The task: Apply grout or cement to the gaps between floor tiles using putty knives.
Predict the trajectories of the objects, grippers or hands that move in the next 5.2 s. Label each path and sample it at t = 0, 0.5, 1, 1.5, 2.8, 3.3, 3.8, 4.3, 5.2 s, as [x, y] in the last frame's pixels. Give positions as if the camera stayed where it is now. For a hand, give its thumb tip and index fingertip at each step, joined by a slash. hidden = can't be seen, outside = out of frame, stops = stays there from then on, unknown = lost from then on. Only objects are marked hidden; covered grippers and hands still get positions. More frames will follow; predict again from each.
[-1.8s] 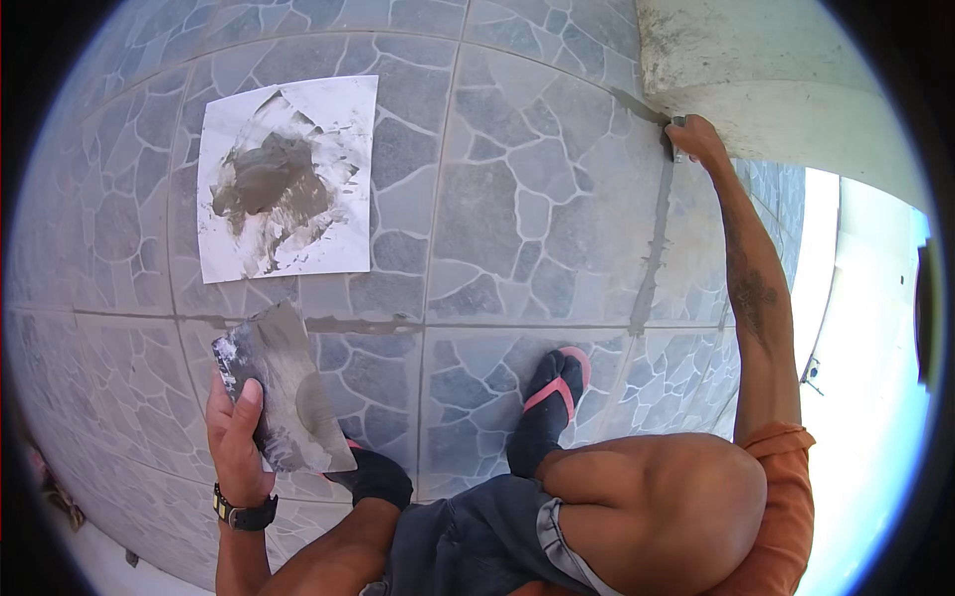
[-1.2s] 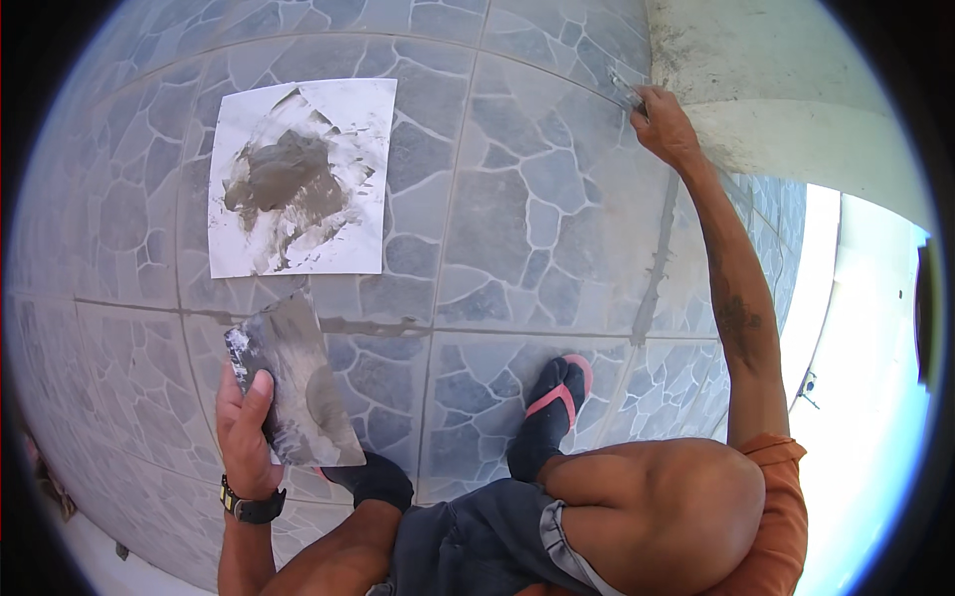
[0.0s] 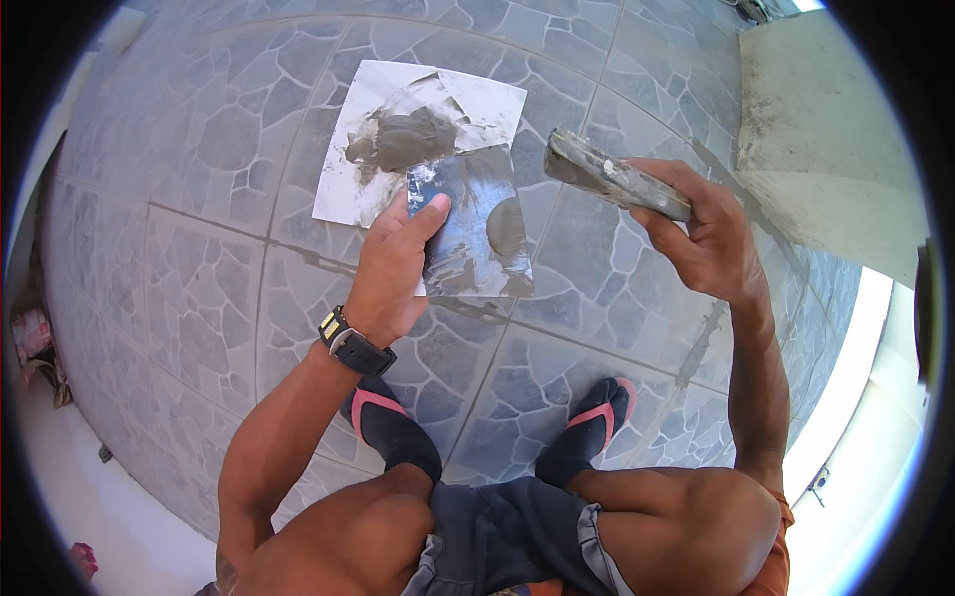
wide flat metal putty blade: [472, 223] [463, 221] [417, 257] [423, 273] [413, 283] [406, 292] [405, 302] [406, 299] [394, 300]
dark textured putty scraper: [612, 176] [539, 242] [717, 136] [702, 146] [660, 106] [641, 123] [639, 91] [611, 108] [583, 83]
left hand: [448, 196]/[462, 177] [453, 196]/[462, 166] [395, 234]/[405, 213] [402, 254]/[412, 234] [385, 264]/[396, 241] [378, 273]/[390, 246] [383, 286]/[397, 259] [381, 279]/[393, 255] [375, 282]/[386, 256]
right hand: [653, 212]/[634, 168] [615, 261]/[565, 248] [734, 153]/[735, 137] [717, 170]/[719, 157] [667, 110]/[680, 116] [652, 150]/[652, 137] [642, 97]/[654, 101] [626, 135]/[623, 119] [606, 109]/[602, 94]

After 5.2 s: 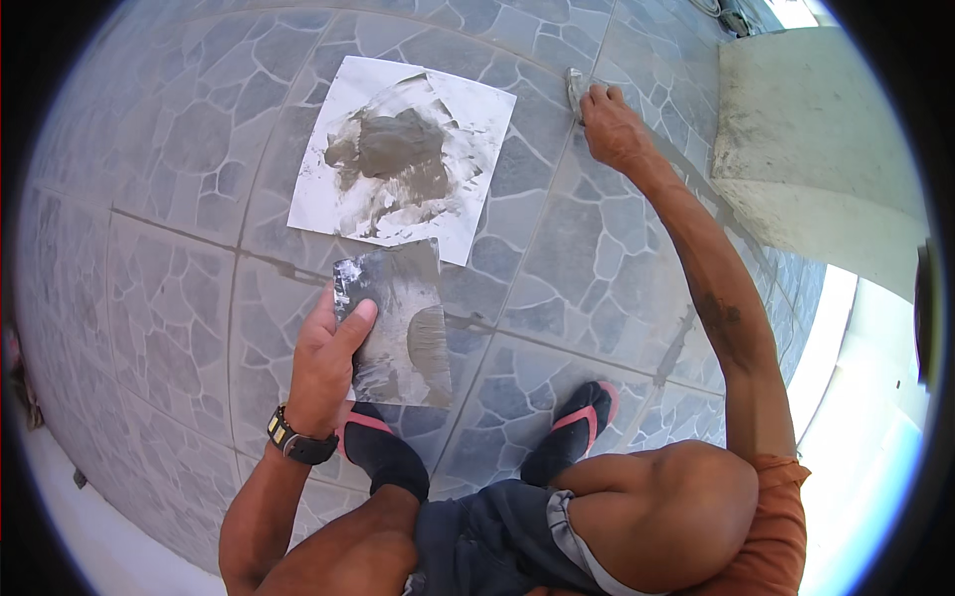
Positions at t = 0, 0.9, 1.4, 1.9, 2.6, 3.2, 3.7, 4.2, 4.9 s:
wide flat metal putty blade: [394, 320] [413, 330] [438, 312] [430, 330] [345, 357] [360, 308] [386, 296] [373, 275] [382, 174]
dark textured putty scraper: [576, 92] [591, 64] [673, 161] [690, 156] [495, 179] [487, 197] [486, 154] [492, 134] [548, 164]
left hand: [375, 303]/[382, 274] [395, 315]/[402, 287] [418, 293]/[425, 267] [415, 312]/[418, 285] [327, 349]/[334, 324] [333, 300]/[340, 279] [359, 286]/[368, 267] [353, 267]/[360, 246] [364, 168]/[360, 154]
right hand: [596, 120]/[594, 104] [621, 76]/[607, 60] [708, 184]/[680, 161] [710, 172]/[700, 163] [519, 194]/[510, 185] [527, 215]/[504, 199] [538, 164]/[501, 138] [529, 161]/[512, 128] [570, 189]/[571, 156]

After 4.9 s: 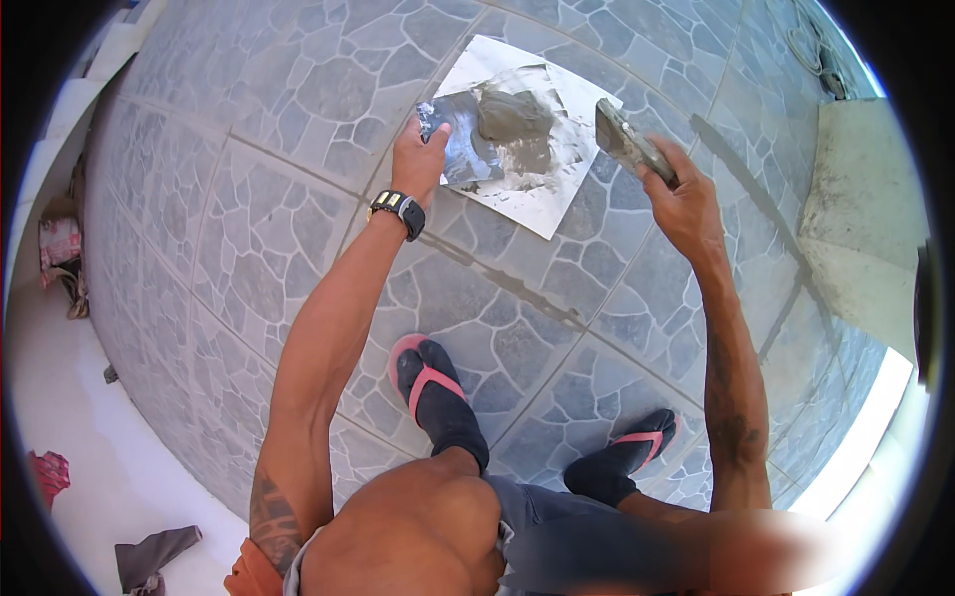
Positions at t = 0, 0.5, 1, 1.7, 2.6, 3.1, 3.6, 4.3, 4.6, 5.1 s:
wide flat metal putty blade: [467, 137] [476, 133] [479, 129] [483, 127] [479, 77] [486, 57] [493, 36] [466, 37] [471, 52] [451, 48]
dark textured putty scraper: [630, 143] [621, 135] [591, 118] hidden [525, 22] [598, 19] [638, 40] [591, 56] [592, 63] [630, 89]
left hand: [451, 127]/[448, 115] [465, 127]/[459, 120] [470, 122]/[467, 114] [473, 118]/[469, 106] [450, 68]/[453, 59] [442, 44]/[462, 43] [434, 19]/[466, 12] [419, 24]/[436, 6] [427, 39]/[439, 16] [398, 29]/[426, 5]
right hand: [650, 170]/[652, 140] [638, 159]/[643, 132] [608, 122]/[617, 98] [517, 88]/[528, 82] [560, 10]/outside [657, 67]/[651, 21] [666, 105]/[707, 77] [642, 127]/[618, 43] [635, 124]/[614, 50] [671, 137]/[656, 79]

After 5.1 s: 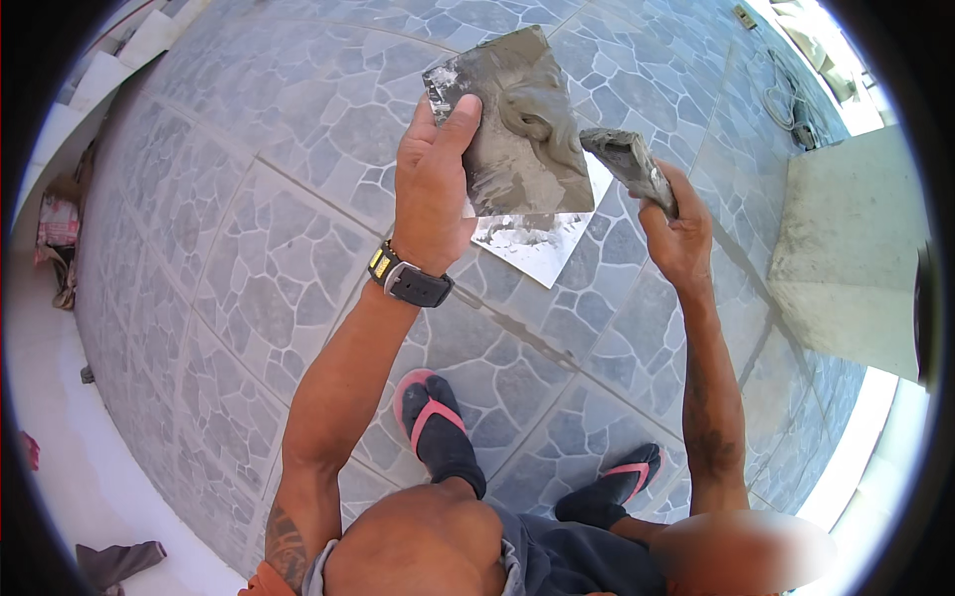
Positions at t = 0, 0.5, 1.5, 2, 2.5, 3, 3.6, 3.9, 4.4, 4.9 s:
wide flat metal putty blade: [512, 124] [498, 158] [506, 143] [503, 148] [492, 142] [505, 168] [496, 158] [496, 167] [497, 168] [488, 161]
dark textured putty scraper: [630, 164] [614, 137] [588, 168] [586, 159] [605, 178] [607, 164] [616, 181] [600, 167] [570, 170] [605, 195]
left hand: [478, 101]/[495, 84] [470, 143]/[479, 137] [477, 128]/[486, 115] [476, 134]/[482, 116] [463, 125]/[473, 108] [476, 152]/[487, 143] [467, 143]/[483, 135] [472, 150]/[483, 141] [475, 152]/[484, 140] [461, 143]/[473, 134]
right hand: [658, 203]/[650, 157] [645, 177]/[633, 139] [613, 212]/[611, 163] [613, 200]/[607, 153] [640, 207]/[623, 167] [635, 203]/[615, 156] [650, 214]/[632, 184] [646, 188]/[626, 162] [627, 180]/[610, 158] [645, 200]/[632, 186]

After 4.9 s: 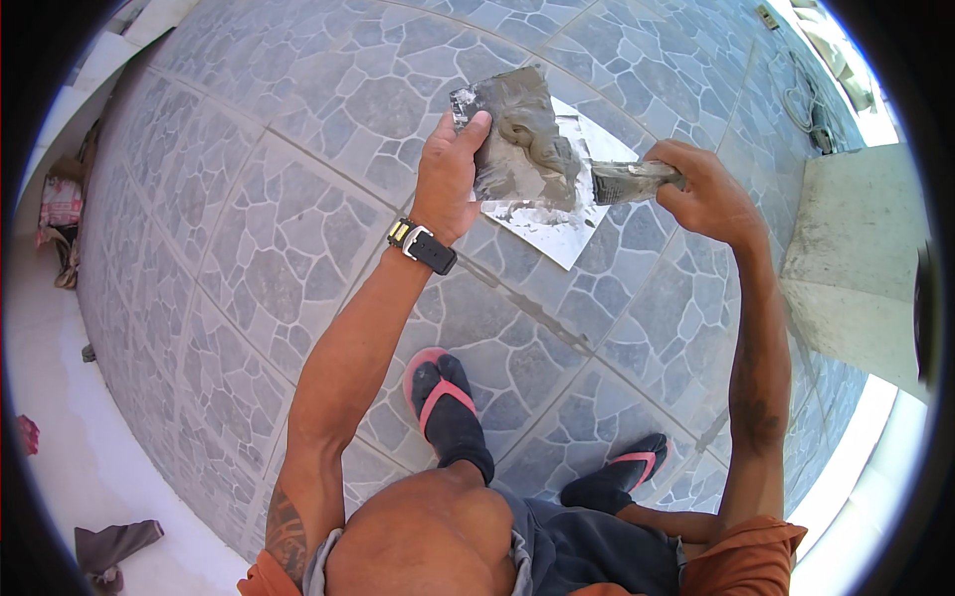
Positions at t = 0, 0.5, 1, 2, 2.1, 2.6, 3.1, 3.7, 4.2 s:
wide flat metal putty blade: [515, 137] [527, 153] [531, 149] [526, 157] [528, 157] [515, 148] [519, 150] [467, 101] [535, 85]
dark textured putty scraper: [633, 180] [630, 188] [619, 194] [623, 144] [617, 143] [627, 157] [598, 165] [620, 175] [588, 165]
left hand: [488, 117]/[500, 108] [506, 132]/[517, 119] [513, 130]/[522, 113] [495, 141]/[510, 136] [501, 142]/[517, 137] [482, 133]/[494, 125] [491, 137]/[504, 130] [443, 100]/[447, 91] [505, 113]/[482, 82]
right hand: [673, 188]/[660, 173] [675, 209]/[627, 186] [665, 204]/[612, 188] [652, 164]/[630, 147] [646, 168]/[631, 146] [650, 183]/[653, 161] [621, 193]/[621, 159] [645, 184]/[640, 171] [632, 182]/[602, 168]

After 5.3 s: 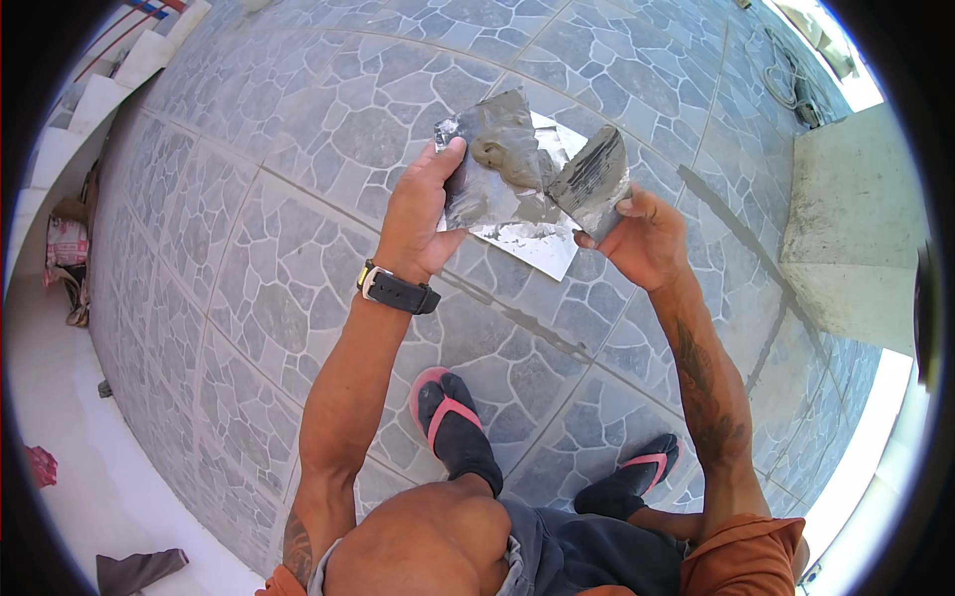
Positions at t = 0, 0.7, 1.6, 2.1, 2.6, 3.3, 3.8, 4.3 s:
wide flat metal putty blade: [495, 161] [447, 135] [499, 182] [446, 110] [531, 139] [539, 164] [532, 159] [511, 160]
dark textured putty scraper: [592, 183] [614, 177] [597, 220] [585, 210] [558, 193] [568, 198] [580, 188] [589, 172]
left hand: [463, 141]/[480, 135] [412, 121]/[427, 105] [472, 152]/[491, 143] [418, 117]/[410, 102] [488, 175]/[499, 135] [492, 202]/[528, 160] [484, 203]/[521, 156] [464, 212]/[493, 167]
right hand: [634, 201]/[592, 171] [666, 188]/[626, 164] [641, 230]/[627, 203] [623, 208]/[602, 206] [606, 200]/[572, 188] [602, 199]/[572, 189] [622, 194]/[589, 178] [643, 184]/[602, 163]

